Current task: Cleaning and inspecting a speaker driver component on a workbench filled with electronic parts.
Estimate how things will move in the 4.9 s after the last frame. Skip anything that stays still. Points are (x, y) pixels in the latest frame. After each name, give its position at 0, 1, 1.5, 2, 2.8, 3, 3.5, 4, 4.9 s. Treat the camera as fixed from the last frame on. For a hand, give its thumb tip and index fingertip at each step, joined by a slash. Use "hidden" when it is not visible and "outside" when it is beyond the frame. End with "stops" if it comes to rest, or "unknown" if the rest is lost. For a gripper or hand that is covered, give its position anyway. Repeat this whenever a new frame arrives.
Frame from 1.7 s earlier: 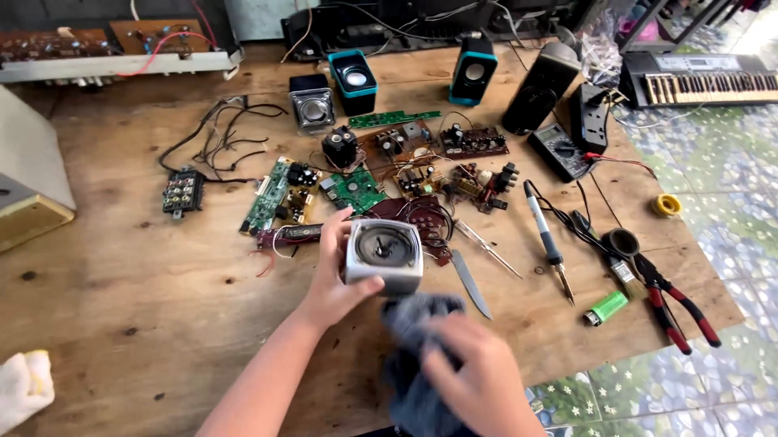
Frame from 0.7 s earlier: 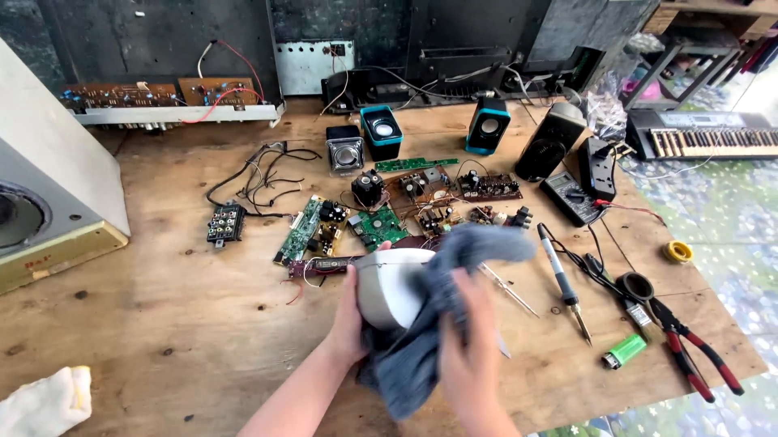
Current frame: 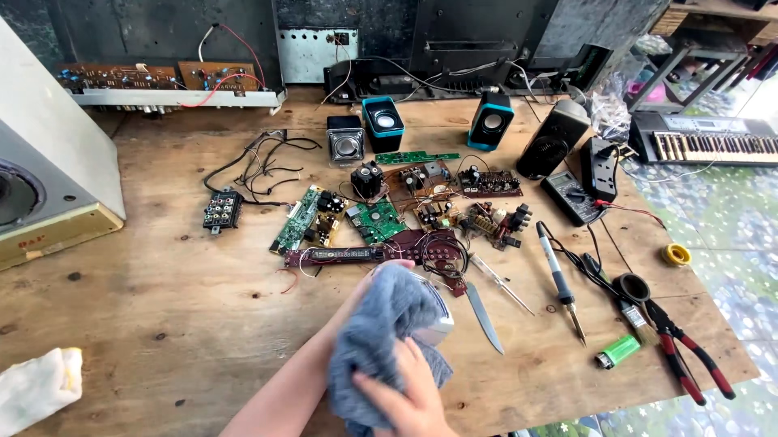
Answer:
small silver speaker: (432, 316) (402, 284) (402, 295) (375, 292) (341, 288) (333, 287) (352, 282) (371, 276) (387, 306)
blue-grey towel: (383, 340) (391, 365) (394, 374) (416, 318) (366, 294) (385, 289) (386, 287) (385, 323) (446, 324)
left hand: (379, 262)/(400, 244) (376, 281)/(388, 255) (352, 280)/(382, 242) (389, 296)/(399, 258) (330, 324)/(307, 288) (318, 310)/(333, 284) (325, 304)/(356, 308) (330, 276)/(350, 283) (360, 284)/(408, 294)

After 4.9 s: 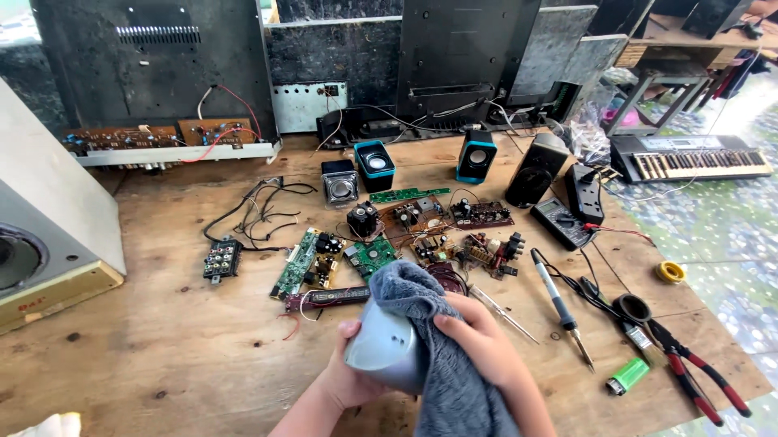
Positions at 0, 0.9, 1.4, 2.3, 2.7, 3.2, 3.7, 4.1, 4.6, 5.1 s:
small silver speaker: (384, 344) (417, 330) (407, 342) (396, 324) (407, 328) (384, 341) (408, 362) (409, 349) (426, 339) (428, 349)
blue-grey towel: (444, 358) (402, 413) (443, 361) (417, 401) (461, 377) (425, 329) (444, 343) (444, 323) (463, 342) (470, 340)
left hand: (356, 323)/(405, 330) (415, 364)/(385, 295) (405, 394)/(383, 299) (409, 362)/(388, 288) (421, 364)/(393, 296) (412, 362)/(382, 312) (432, 371)/(417, 343) (434, 377)/(413, 334) (438, 389)/(415, 324) (434, 395)/(409, 307)
right hand: (434, 317)/(424, 327) (452, 357)/(404, 362) (457, 358)/(456, 327) (451, 329)/(444, 331) (492, 347)/(501, 329) (403, 360)/(412, 348) (427, 378)/(427, 346) (432, 353)/(429, 316) (457, 351)/(456, 322) (461, 345)/(459, 318)

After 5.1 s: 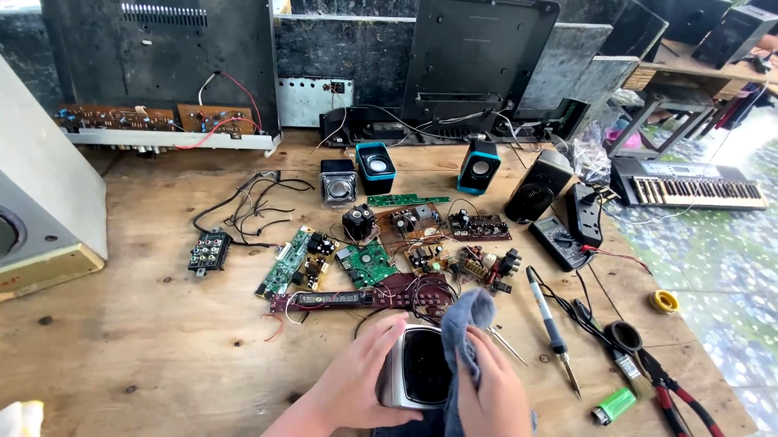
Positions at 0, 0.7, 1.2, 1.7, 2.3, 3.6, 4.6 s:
small silver speaker: (418, 367) (446, 335) (428, 335) (408, 333) (355, 320) (367, 338) (402, 360)
blue-grey towel: (462, 358) (443, 361) (443, 361) (491, 401) (423, 394) (417, 380) (417, 380)
left hand: (421, 416)/(402, 322) (414, 404)/(390, 312) (410, 385)/(388, 301) (416, 374)/(377, 295) (308, 299)/(358, 282) (329, 300)/(390, 316) (370, 345)/(405, 312)
right hand: (452, 364)/(453, 334) (391, 400)/(397, 364) (391, 392)/(396, 346) (547, 436)/(505, 403) (362, 413)/(372, 398) (365, 392)/(402, 330) (404, 384)/(422, 348)

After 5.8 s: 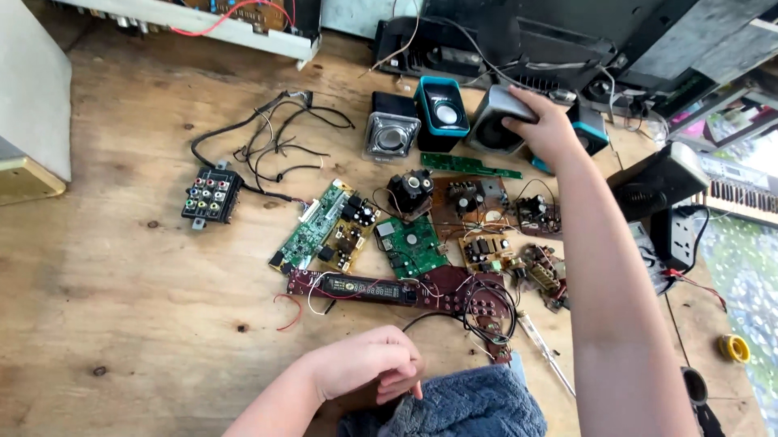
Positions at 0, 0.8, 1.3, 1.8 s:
small silver speaker: (501, 119) (501, 122) (501, 122) (518, 134)
right hand: (507, 124)/(509, 88) (371, 139)/(370, 88) (459, 99)/(464, 67) (496, 134)/(510, 101)

